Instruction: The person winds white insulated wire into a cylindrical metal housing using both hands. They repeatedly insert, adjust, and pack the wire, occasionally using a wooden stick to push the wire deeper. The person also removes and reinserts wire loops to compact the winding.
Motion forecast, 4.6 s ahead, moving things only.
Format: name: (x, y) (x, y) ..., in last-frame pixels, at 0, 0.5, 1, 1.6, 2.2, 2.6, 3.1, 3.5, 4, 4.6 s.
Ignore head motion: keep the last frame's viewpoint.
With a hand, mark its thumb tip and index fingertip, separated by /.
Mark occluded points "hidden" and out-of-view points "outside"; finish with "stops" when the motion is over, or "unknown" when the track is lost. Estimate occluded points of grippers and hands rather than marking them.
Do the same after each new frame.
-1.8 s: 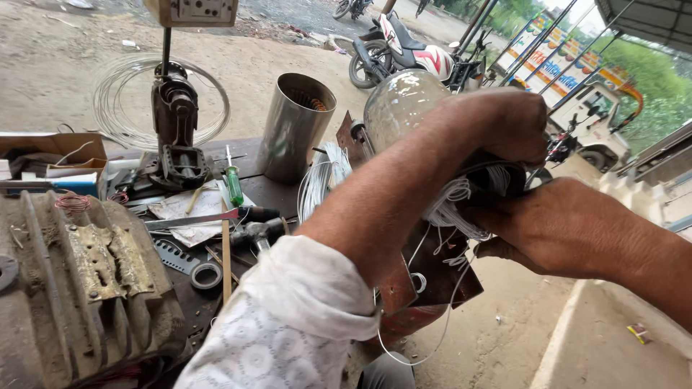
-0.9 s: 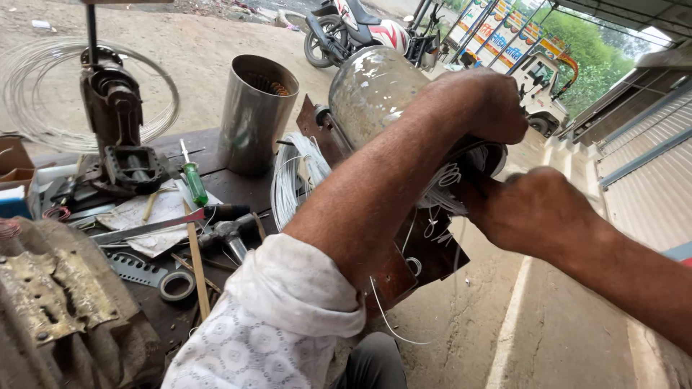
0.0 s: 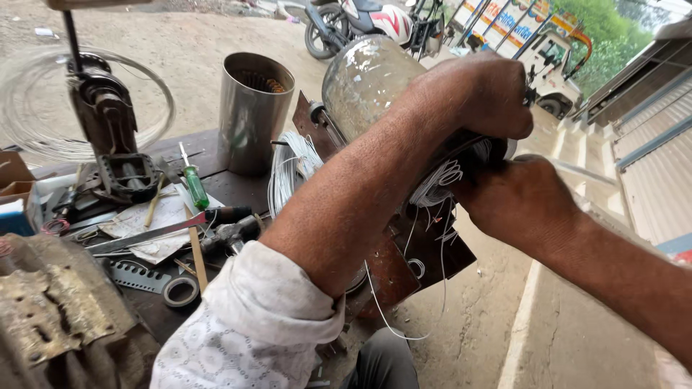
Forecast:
cylindrical metal motor housing: (398, 108) (397, 116) (379, 130) (372, 101) (361, 113) (361, 105) (362, 109) (366, 110) (364, 110) (374, 97)
rusty metal swivel stand: (416, 249) (416, 249) (416, 249) (377, 219) (398, 246) (385, 248) stops
bundle of white wire loops: (292, 171) (292, 171) (292, 171) (436, 245) (413, 200) (410, 201) (408, 204) (409, 205) (410, 205) (508, 222)
white wire winding: (449, 175) (430, 167) (388, 167) (358, 157) (435, 174) (435, 174) (435, 174) (435, 174) (435, 174) (410, 168)
left hand: (517, 124)/(497, 115) (494, 120)/(494, 109) (468, 104)/(468, 95) (421, 110)/(400, 56) (432, 100)/(413, 91) (414, 104)/(407, 77) (407, 105)/(403, 79) (399, 104)/(403, 83) (399, 99)/(402, 82) (408, 80)/(403, 65)
right hand: (468, 190)/(461, 186) (443, 220)/(436, 194) (392, 255)/(439, 224) (525, 248)/(532, 244) (474, 233)/(474, 219) (439, 143)/(414, 139) (418, 164)/(425, 151) (431, 161)/(435, 142) (415, 172)/(418, 158) (395, 199)/(425, 150)

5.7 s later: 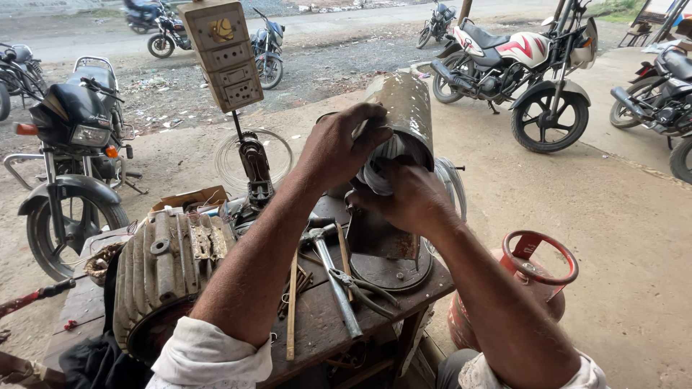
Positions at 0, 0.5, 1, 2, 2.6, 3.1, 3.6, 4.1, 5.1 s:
cylindrical metal motor housing: (396, 128) (399, 128) (405, 161) (393, 130) (393, 130) (393, 131) (391, 131) (394, 134) (392, 128)
long wooden stick: (292, 303) (292, 303) (292, 303) (326, 282) (463, 254) (525, 259) (496, 268) (495, 250) (474, 201)
right hand: (359, 198)/(381, 176) (364, 188)/(378, 174) (380, 187)/(380, 166) (368, 324)/(374, 278) (581, 329)/(542, 295) (501, 230)/(477, 225) (535, 282)/(458, 261) (485, 218)/(444, 210) (506, 156)/(432, 165)

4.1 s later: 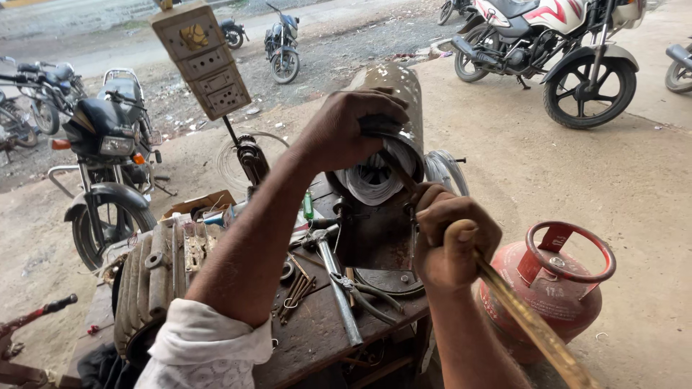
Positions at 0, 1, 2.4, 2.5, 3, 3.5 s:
long wooden stick: (481, 268) (424, 222) (422, 182) (415, 186) (433, 285) (476, 249)
left hand: (387, 140)/(404, 120) (369, 177)/(330, 129) (394, 194)/(339, 150) (385, 190)/(345, 147) (374, 174)/(352, 146) (359, 174)/(346, 135)
right hand: (470, 230)/(429, 218) (480, 163)/(407, 171) (561, 145)/(478, 173) (548, 151)/(473, 175) (550, 269)/(452, 249) (523, 182)/(437, 189)

